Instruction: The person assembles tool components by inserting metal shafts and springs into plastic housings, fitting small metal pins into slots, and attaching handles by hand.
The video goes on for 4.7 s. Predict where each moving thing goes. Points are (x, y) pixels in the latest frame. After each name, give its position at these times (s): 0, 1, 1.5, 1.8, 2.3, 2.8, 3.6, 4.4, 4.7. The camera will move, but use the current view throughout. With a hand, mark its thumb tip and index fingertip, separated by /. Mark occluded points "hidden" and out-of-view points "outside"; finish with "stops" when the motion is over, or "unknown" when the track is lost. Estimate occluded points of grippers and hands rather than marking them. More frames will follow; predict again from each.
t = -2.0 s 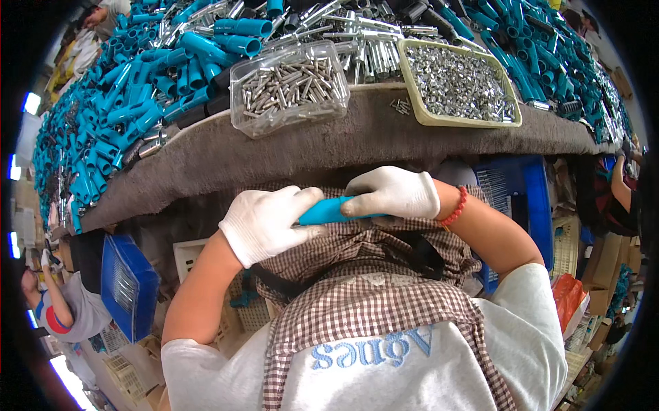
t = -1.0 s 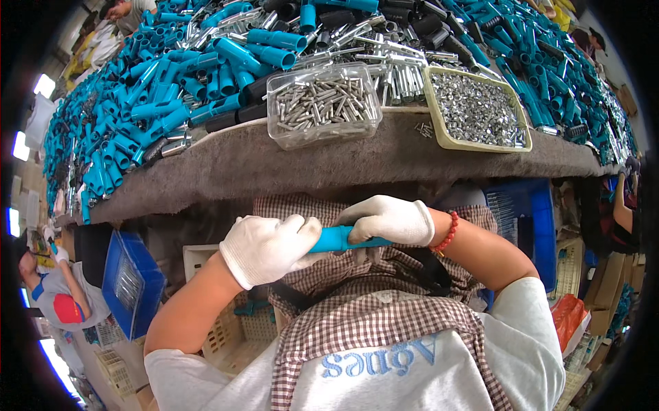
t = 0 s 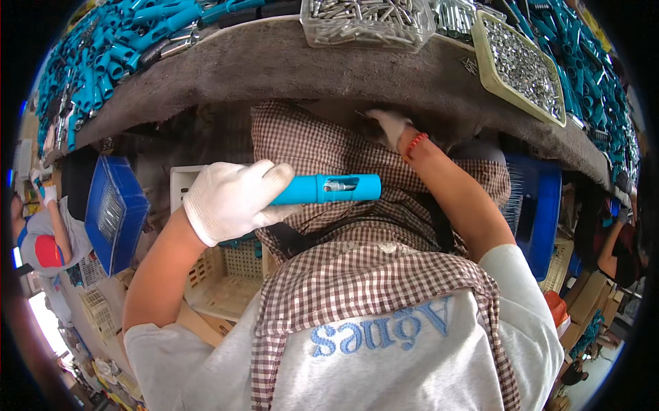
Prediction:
teal plastic housing with metal shaft: (307, 190) (322, 169) (325, 169) (329, 158) (332, 159) (331, 155) (349, 158) (368, 195) (370, 200)
left hand: (287, 210)/(279, 181) (311, 188)/(299, 157) (309, 190)/(302, 157) (312, 177)/(305, 143) (316, 180)/(310, 146) (316, 176)/(311, 141) (321, 185)/(322, 143) (359, 214)/(354, 183) (361, 213)/(369, 177)
right hand: (367, 127)/(361, 112) outside (367, 4)/(365, 0) outside outside (364, 1)/outside (388, 172)/(388, 163) (390, 213)/(392, 190) (388, 209)/(392, 203)

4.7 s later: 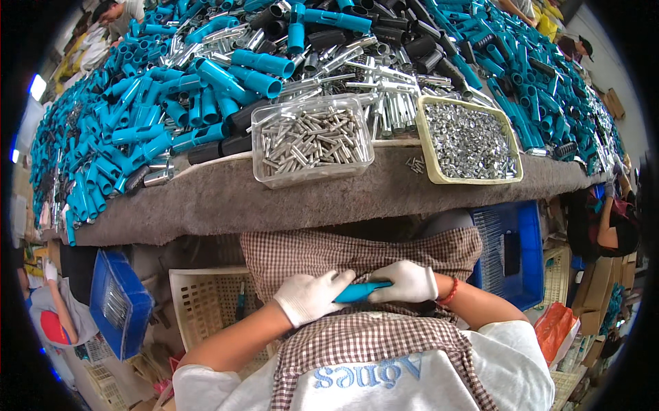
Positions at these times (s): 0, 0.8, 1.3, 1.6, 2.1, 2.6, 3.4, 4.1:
teal plastic housing with metal shaft: (353, 293) (372, 255) (364, 254) (371, 253) (358, 237) (365, 247) (357, 284) (312, 261)
left hand: (347, 304)/(349, 272) (372, 275)/(360, 250) (363, 271)/(350, 253) (369, 270)/(362, 250) (349, 254)/(350, 241) (351, 261)/(361, 254) (353, 294)/(348, 285) (235, 227)/(267, 250)
right hand: (369, 300)/(374, 291) (459, 162)/(459, 127) (485, 145)/(486, 112) (466, 146)/(466, 133) (476, 132)/(474, 123) (395, 245)/(390, 236) (380, 286)/(370, 262) (336, 282)/(328, 245)

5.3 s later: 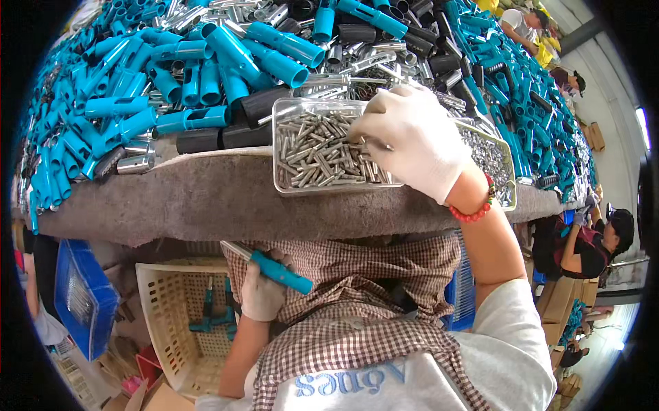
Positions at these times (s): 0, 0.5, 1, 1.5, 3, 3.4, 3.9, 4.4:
small metal pin: hidden (377, 159) (415, 184) (376, 247) hidden hidden hidden hidden
right hand: (369, 147)/(361, 141) (375, 157)/(367, 149) (423, 184)/(421, 171) (394, 243)/(384, 234) (382, 243)/(365, 230) (350, 154)/(333, 148) (347, 165)/(336, 155) (379, 113)/(371, 106)

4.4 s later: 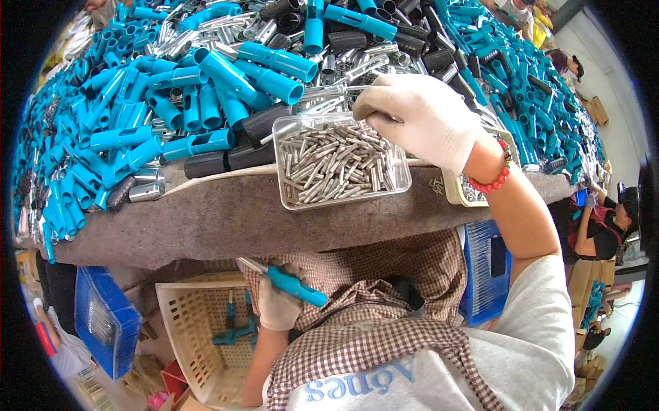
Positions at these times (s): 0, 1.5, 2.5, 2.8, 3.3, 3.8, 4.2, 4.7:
teal plastic housing with metal shaft: (285, 282) (285, 280) (275, 280) stops
handful of small metal pins: hidden (316, 150) (485, 117) (488, 150) (489, 178) hidden hidden hidden
left hand: (258, 277)/(279, 264) (259, 275)/(278, 262) (249, 271)/(269, 266) (260, 267)/(272, 258) (251, 271)/(271, 259) (269, 269)/(268, 256) (248, 270)/(270, 259) (276, 272)/(272, 260)
right hand: (375, 121)/(366, 114) (337, 164)/(322, 146) (480, 125)/(467, 120) (484, 158)/(479, 149) (505, 164)/(500, 151) (495, 177)/(485, 169) (482, 159)/(475, 145) (485, 147)/(480, 138)

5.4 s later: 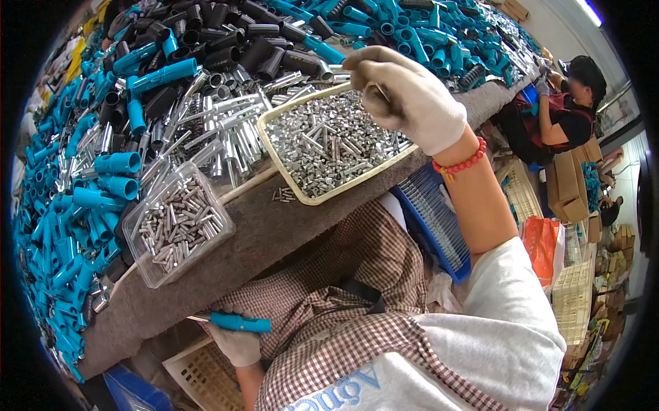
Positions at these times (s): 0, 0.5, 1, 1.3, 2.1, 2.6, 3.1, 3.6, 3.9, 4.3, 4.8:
small metal pin: (382, 92) (372, 153) hidden hidden hidden hidden (348, 256) (304, 285) hidden hidden hidden
left hand: (205, 324)/(221, 308) (213, 319)/(222, 306) (239, 314)/(226, 308) (214, 319)/(222, 308) (206, 321)/(221, 308) (206, 323)/(223, 309) (205, 324)/(217, 310) (203, 320)/(218, 310) (207, 322)/(219, 310) (208, 312)/(223, 299) (201, 328)/(215, 316)
right hand: (367, 69)/(347, 69) (364, 158)/(362, 149) (338, 124)/(332, 117) (343, 125)/(321, 120) (332, 134)/(320, 136) (347, 142)/(332, 142) (382, 174)/(304, 223) (317, 229)/(279, 260) (269, 243)/(260, 255) (273, 198)/(263, 191) (339, 244)/(349, 236)

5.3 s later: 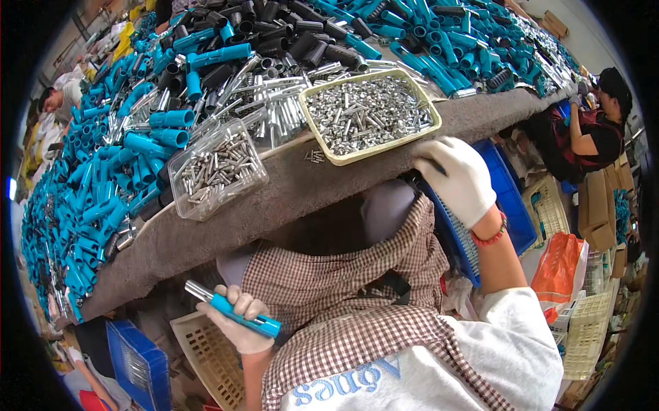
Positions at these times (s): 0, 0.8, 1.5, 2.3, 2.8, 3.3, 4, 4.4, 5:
teal plastic housing with metal shaft: (233, 309) (233, 219) (227, 205) (213, 229) (203, 239) (193, 246) (190, 246) (200, 256) (166, 254)
left hand: (198, 305)/(219, 289) (184, 190)/(219, 177) (179, 166)/(206, 196) (170, 208)/(208, 220) (156, 219)/(196, 233) (152, 237)/(184, 244) (103, 253)/(130, 228) (122, 252)/(132, 242) (123, 239)/(137, 237)
right hand: (419, 162)/(418, 156) (335, 101)/(334, 96) (345, 93)/(346, 88) (255, 216)/(253, 205) (243, 233)/(240, 219) (229, 262)/(215, 236) (219, 267)/(222, 230) (224, 272)/(225, 234) (245, 83)/(250, 62)

